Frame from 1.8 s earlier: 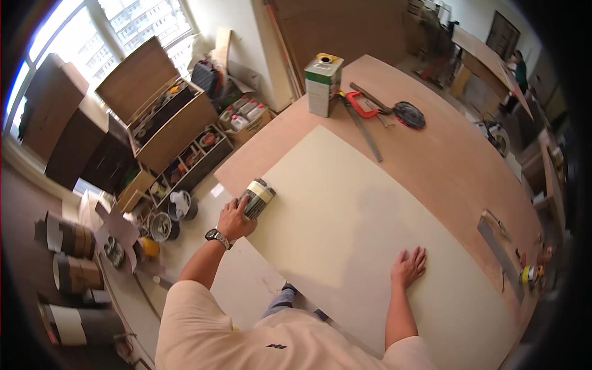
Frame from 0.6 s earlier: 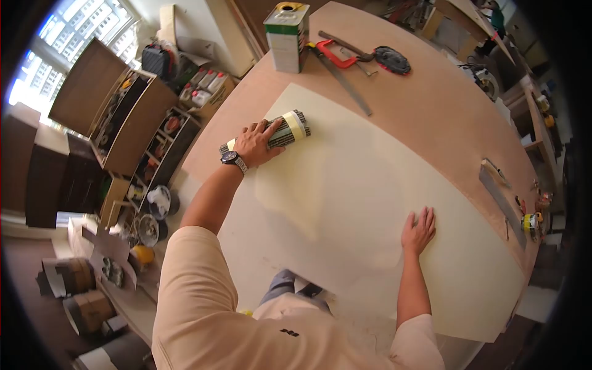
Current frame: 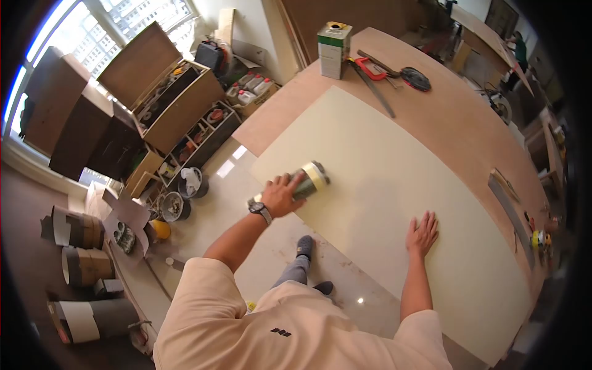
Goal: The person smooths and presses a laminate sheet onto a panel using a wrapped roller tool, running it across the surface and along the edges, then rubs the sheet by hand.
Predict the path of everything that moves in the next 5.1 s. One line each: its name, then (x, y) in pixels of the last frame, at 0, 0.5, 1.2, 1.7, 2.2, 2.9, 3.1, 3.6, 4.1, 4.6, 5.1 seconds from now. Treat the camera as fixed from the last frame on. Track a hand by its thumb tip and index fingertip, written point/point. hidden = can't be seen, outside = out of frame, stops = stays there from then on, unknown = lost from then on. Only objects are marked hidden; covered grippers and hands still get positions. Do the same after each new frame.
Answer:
striped cloth-wrapped pressing tool with tape bands: (290, 190) (307, 137) (454, 179) (379, 123) (380, 131) (470, 205) (446, 201) (335, 156) (455, 242) (375, 229) (270, 160)
left hand: (300, 200)/(298, 170) (320, 143)/(310, 117) (459, 194)/(469, 176) (388, 128)/(390, 109) (389, 137)/(387, 112) (475, 220)/(485, 202) (447, 216)/(460, 197) (350, 163)/(342, 133) (456, 254)/(471, 237) (382, 242)/(387, 212) (282, 160)/(267, 137)
right hand: (414, 220)/(428, 213) (412, 251)/(428, 246) (413, 252)/(429, 246) (412, 252)/(428, 248) (414, 251)/(429, 246) (415, 252)/(429, 248) (418, 251)/(433, 249) (423, 254)/(436, 254) (446, 292)/(455, 298) stops

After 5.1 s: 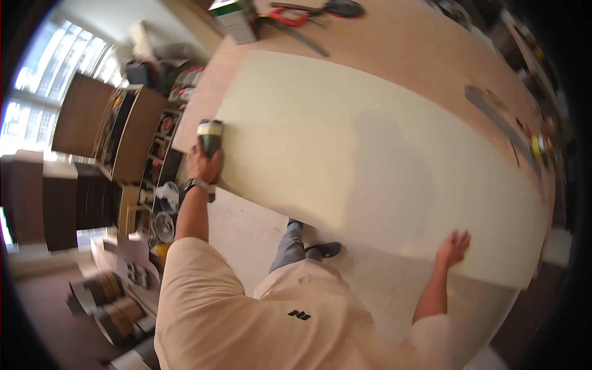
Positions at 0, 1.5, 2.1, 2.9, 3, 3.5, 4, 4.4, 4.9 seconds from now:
striped cloth-wrapped pressing tool with tape bands: (208, 157) (468, 264) (503, 272) (524, 282) (525, 281) (528, 281) (531, 280) stops
left hand: (219, 152)/(196, 137) (450, 272)/(472, 268) (493, 279)/(503, 276) (518, 289)/(524, 285) (518, 289)/(525, 285) (523, 290)/(530, 281) (528, 290)/(534, 280) (532, 285)/(538, 273) (534, 278)/(535, 271)
right hand: (455, 231)/(468, 231) (470, 271)/(473, 273) (507, 277)/(505, 278) (526, 286)/(524, 287) (527, 286)/(525, 287) (531, 283)/(531, 282) (534, 281)/(535, 280) (537, 275)/(537, 273) (535, 276)/(535, 272)

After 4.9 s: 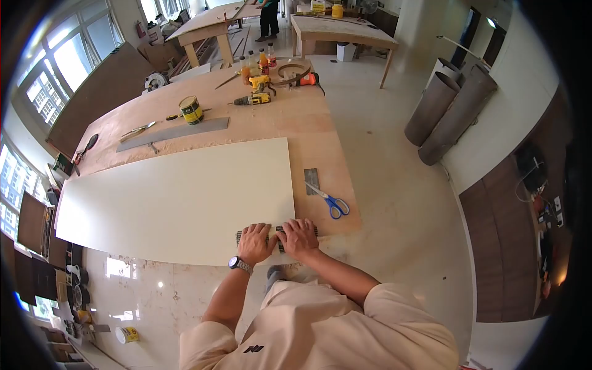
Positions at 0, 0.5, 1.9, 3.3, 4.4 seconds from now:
striped cloth-wrapped pressing tool with tape bands: (277, 239) (271, 196) (272, 161) (276, 210) (274, 156)
left hand: (276, 237)/(271, 225) (272, 191)/(268, 186) (272, 153)/(266, 153) (273, 204)/(269, 201) (272, 147)/(268, 149)
right hand: (279, 232)/(285, 226) (276, 185)/(281, 184) (276, 151)/(282, 153) (280, 198)/(285, 199) (278, 146)/(283, 149)

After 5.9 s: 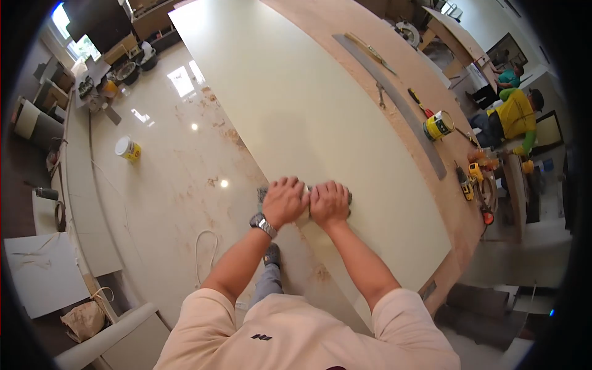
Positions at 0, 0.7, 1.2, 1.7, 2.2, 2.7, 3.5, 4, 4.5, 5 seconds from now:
striped cloth-wrapped pressing tool with tape bands: (305, 200) (333, 260) (371, 313) (337, 267) (272, 160) (236, 98) (197, 43) (186, 26) (180, 15) (177, 10)
left hand: (307, 194)/(301, 188) (337, 255)/(330, 249) (376, 315)/(373, 307) (341, 263)/(337, 256) (273, 149)/(271, 148) (237, 89)/(235, 91) (197, 37)/(197, 38) (187, 21)/(187, 23) (180, 12)/(181, 13) (177, 7)/(178, 7)
right hand: (314, 190)/(319, 191) (342, 249)/(345, 247) (381, 304)/(383, 301) (345, 252)/(348, 252) (279, 141)/(284, 144) (240, 82)/(246, 87) (200, 32)/(205, 35) (191, 18)/(194, 20) (182, 8)/(185, 11) (180, 5)/(183, 7)

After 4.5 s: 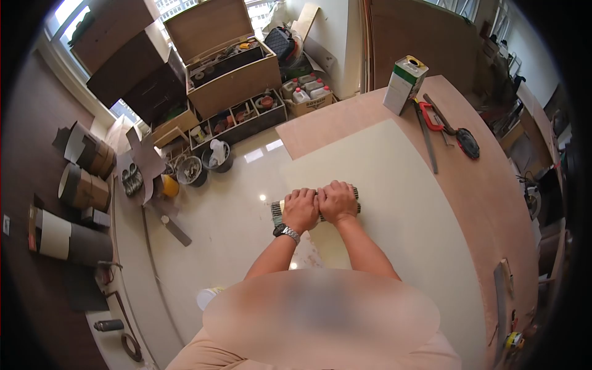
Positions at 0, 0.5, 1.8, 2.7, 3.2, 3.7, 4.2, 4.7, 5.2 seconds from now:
striped cloth-wrapped pressing tool with tape bands: (316, 207) (301, 177) (313, 165) (378, 151) (393, 145) (413, 166) (436, 208) (460, 258) (474, 289)
left hand: (316, 199)/(315, 194) (302, 169)/(301, 166) (317, 161)/(321, 156) (388, 144)/(383, 143) (397, 136)/(395, 136) (421, 161)/(421, 159) (437, 218)/(447, 209) (459, 267)/(468, 258) (472, 297)/(481, 288)
right hand: (321, 190)/(326, 194) (306, 163)/(312, 167) (327, 156)/(330, 162) (393, 149)/(394, 156) (402, 139)/(402, 145) (425, 166)/(424, 173) (420, 318)/(425, 331) (421, 325)/(425, 341) (427, 362)/outside

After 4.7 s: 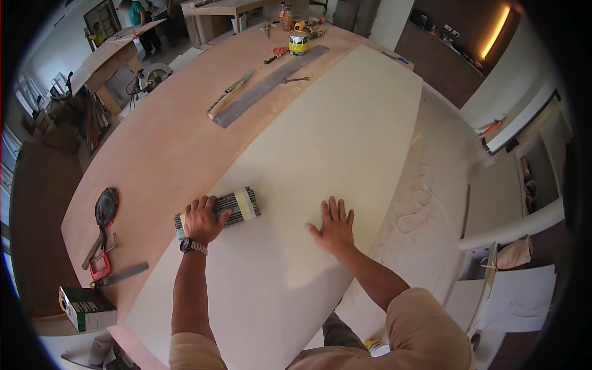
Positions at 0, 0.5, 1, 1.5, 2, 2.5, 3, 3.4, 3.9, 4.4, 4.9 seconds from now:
striped cloth-wrapped pressing tool with tape bands: (217, 214) (248, 163) (280, 124) (305, 97) (321, 81) (340, 65) (345, 60) (348, 55) (358, 46) (359, 44) (375, 50)
left hand: (229, 212)/(214, 199) (257, 161)/(244, 150) (291, 122)/(278, 113) (317, 95)/(304, 88) (330, 80)/(320, 73) (347, 64)/(338, 59) (350, 59)/(341, 55) (354, 54)/(345, 52) (364, 44)/(355, 43) (365, 40)/(355, 40) (381, 47)/(370, 46)
right hand: (310, 225)/(326, 202) (348, 173)/(356, 155) (339, 170)/(344, 152) (375, 134)/(375, 119) (381, 115)/(383, 105) (379, 102)/(379, 95) (388, 102)/(382, 95) (396, 81)/(397, 77) (397, 80)/(394, 76) (398, 72)/(397, 68) (400, 71)/(397, 67)

